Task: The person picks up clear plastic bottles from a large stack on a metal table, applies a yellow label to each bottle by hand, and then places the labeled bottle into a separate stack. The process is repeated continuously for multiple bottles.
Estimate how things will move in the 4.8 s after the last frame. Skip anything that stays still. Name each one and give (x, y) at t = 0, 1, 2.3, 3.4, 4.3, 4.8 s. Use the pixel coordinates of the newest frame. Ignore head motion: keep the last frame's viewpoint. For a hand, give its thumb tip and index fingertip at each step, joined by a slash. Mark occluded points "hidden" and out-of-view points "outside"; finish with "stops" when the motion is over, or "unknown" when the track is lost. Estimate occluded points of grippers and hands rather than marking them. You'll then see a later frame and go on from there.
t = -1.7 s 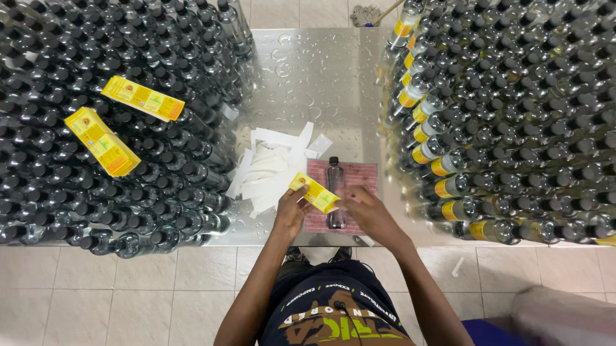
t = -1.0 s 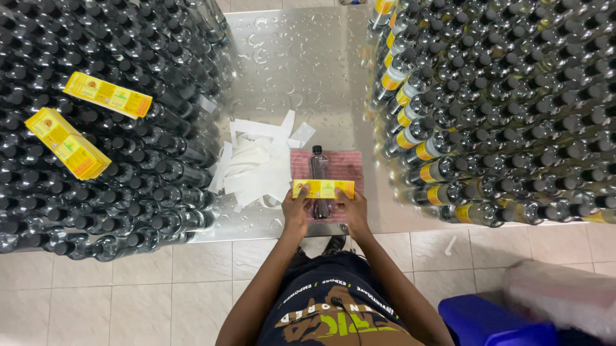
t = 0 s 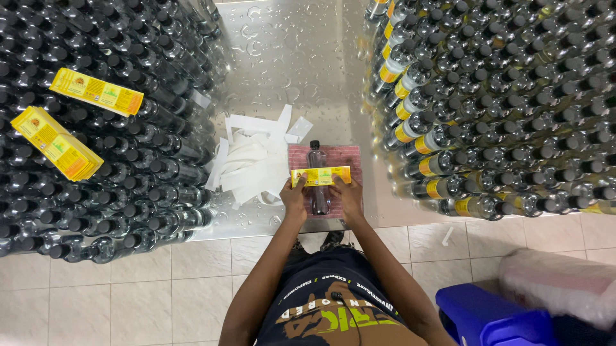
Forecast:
clear plastic bottle with black cap: (319, 178) (316, 178) (359, 188) (355, 203) (309, 183) (314, 157)
yellow label: (321, 176) (314, 175) hidden (357, 200) (311, 189) (311, 166)
left hand: (307, 174)/(302, 177) (279, 178)/(294, 179) (353, 156)/(355, 167) (335, 184)/(343, 183) (276, 143)/(308, 146) (304, 145)/(317, 165)
right hand: (331, 175)/(337, 174) (316, 201)/(345, 185) (355, 198)/(385, 152) (389, 227)/(366, 188) (314, 177)/(335, 138) (317, 125)/(329, 126)

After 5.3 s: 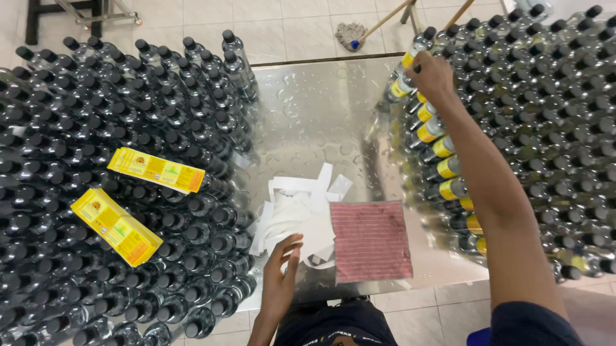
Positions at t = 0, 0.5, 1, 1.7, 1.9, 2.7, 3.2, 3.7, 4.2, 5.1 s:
clear plastic bottle with black cap: (401, 85) (389, 63) (391, 62) stops
clear plastic bottle with black cap: (239, 65) (239, 65) (239, 65) (244, 59) (264, 52) (368, 240) (374, 244) stops
yellow label: (398, 89) (389, 65) stops
yellow label: hidden hidden hidden (161, 175) (156, 173) (331, 218) (403, 232) (425, 252) (420, 271) (389, 249)
white label backing paper: hidden hidden hidden hidden hidden (331, 219) (408, 235) (431, 256) (419, 261) (393, 253)
left hand: (296, 250)/(301, 236) (245, 261)/(251, 246) (182, 239)/(177, 221) (182, 212)/(188, 186) (171, 207)/(175, 187) (311, 217)/(308, 210) (391, 242)/(394, 238) (417, 251)/(411, 238) (409, 253)/(405, 241) (371, 257)/(370, 244)
right hand: (405, 68)/(414, 65) (392, 43)/(401, 39) (357, 54)/(354, 35) (242, 58)/(244, 38) (263, 56)/(276, 35) (347, 230)/(363, 217) (402, 251)/(409, 228) (431, 265)/(428, 245) (419, 260)/(410, 246) (404, 251)/(397, 250)

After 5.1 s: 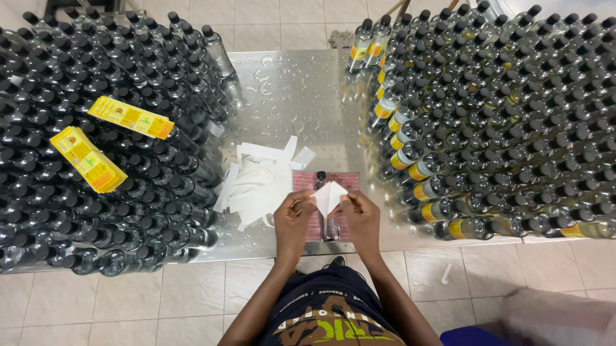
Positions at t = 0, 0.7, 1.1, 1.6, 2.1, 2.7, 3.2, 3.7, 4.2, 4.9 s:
yellow label: (328, 197) (319, 206) (328, 204) (340, 208) (327, 212) (345, 170) (312, 206) (325, 211) (327, 204) (327, 204)
white label backing paper: (328, 197) (319, 206) (327, 204) (332, 202) (312, 201) (255, 196) stops
left hand: (311, 202)/(312, 192) (314, 193)/(309, 177) (313, 195)/(308, 185) (336, 211)/(336, 194) (295, 189)/(300, 188) (251, 200)/(227, 200) (300, 200)/(301, 203) (312, 207)/(309, 209) (316, 202)/(308, 207) (318, 201)/(311, 204)
right hand: (341, 198)/(336, 199) (342, 195)/(346, 179) (341, 195)/(341, 189) (341, 200)/(344, 196) (332, 201)/(333, 195) (353, 174)/(352, 167) (340, 217)/(330, 216) (345, 220)/(342, 219) (336, 204)/(339, 204) (335, 201)/(340, 200)

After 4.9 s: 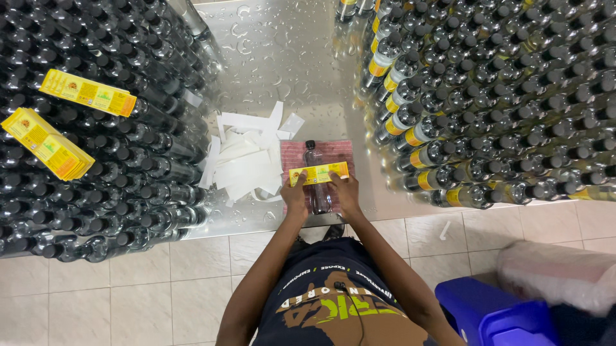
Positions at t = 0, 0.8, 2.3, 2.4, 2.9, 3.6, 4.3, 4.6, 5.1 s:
clear plastic bottle with black cap: (317, 178) (317, 178) (299, 202) (295, 199) (279, 183) (272, 197) (277, 188) (298, 205) (336, 79)
yellow label: (319, 174) (318, 175) (312, 222) (305, 216) (292, 190) (279, 192) (283, 195) (301, 211) (336, 87)
left hand: (309, 172)/(303, 175) (308, 173)/(303, 176) (300, 163)/(303, 173) (299, 158)/(304, 165) (267, 144)/(271, 152) (266, 150)/(286, 149) (239, 155)/(281, 155) (286, 161)/(319, 165) (233, 173)/(244, 162)
right hand: (326, 171)/(333, 169) (326, 173)/(332, 171) (312, 178)/(334, 130) (299, 191)/(326, 136) (290, 201)/(315, 162) (289, 227)/(288, 180) (276, 230)/(303, 185) (297, 190)/(308, 157) (339, 59)/(351, 65)

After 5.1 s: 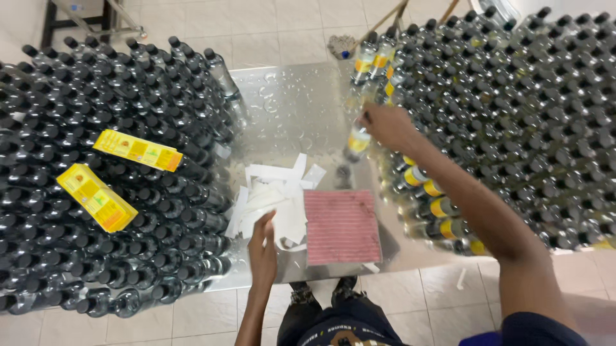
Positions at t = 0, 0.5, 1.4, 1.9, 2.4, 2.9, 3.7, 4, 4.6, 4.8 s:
clear plastic bottle with black cap: (359, 137) (379, 72) (378, 68) (381, 59) stops
clear plastic bottle with black cap: hidden hidden (214, 123) (214, 123) (210, 127) (252, 136) (334, 226) (331, 229) (339, 229) (339, 229)
yellow label: (358, 143) (377, 77) (376, 72) stops
yellow label: hidden hidden hidden hidden hidden hidden (123, 152) (238, 189) (353, 219) (372, 227)
left hand: (269, 224)/(275, 212) (193, 287)/(196, 276) (166, 286)/(169, 275) outside outside (115, 231)/(102, 220) (156, 166)/(155, 158) (221, 191)/(210, 184) (340, 221)/(335, 212) (356, 224)/(352, 213)
right hand: (359, 120)/(370, 124) (384, 57)/(391, 54) (385, 52)/(389, 34) (239, 117)/(234, 87) (209, 127)/(198, 105) (248, 135)/(267, 101) (320, 210)/(332, 187) (326, 202)/(333, 181) (349, 232)/(356, 210) (364, 240)/(368, 219)

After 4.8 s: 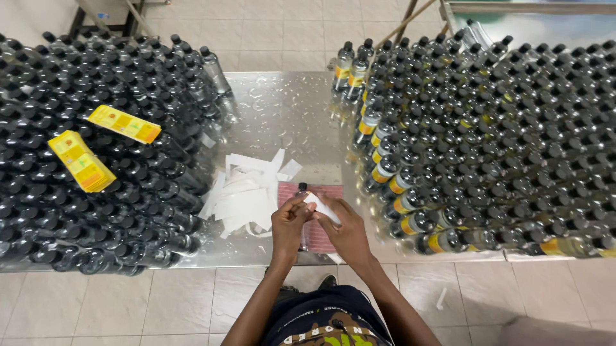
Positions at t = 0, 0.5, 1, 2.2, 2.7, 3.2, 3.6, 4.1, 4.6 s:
yellow label: (322, 208) (333, 219) (311, 205) (305, 201) (317, 223) (329, 227) (342, 223) (308, 216) (312, 205)
left hand: (310, 206)/(308, 196) (317, 213)/(315, 206) (278, 208)/(278, 200) (295, 200)/(297, 191) (313, 206)/(314, 198) (324, 206)/(328, 202) (332, 208)/(335, 202) (304, 195)/(297, 182) (287, 201)/(294, 194)
right hand: (312, 216)/(317, 197) (321, 223)/(327, 206) (340, 216)/(351, 196) (294, 207)/(298, 187) (316, 203)/(317, 196) (335, 205)/(330, 204) (355, 203)/(348, 203) (344, 202)/(340, 193) (329, 196)/(325, 194)

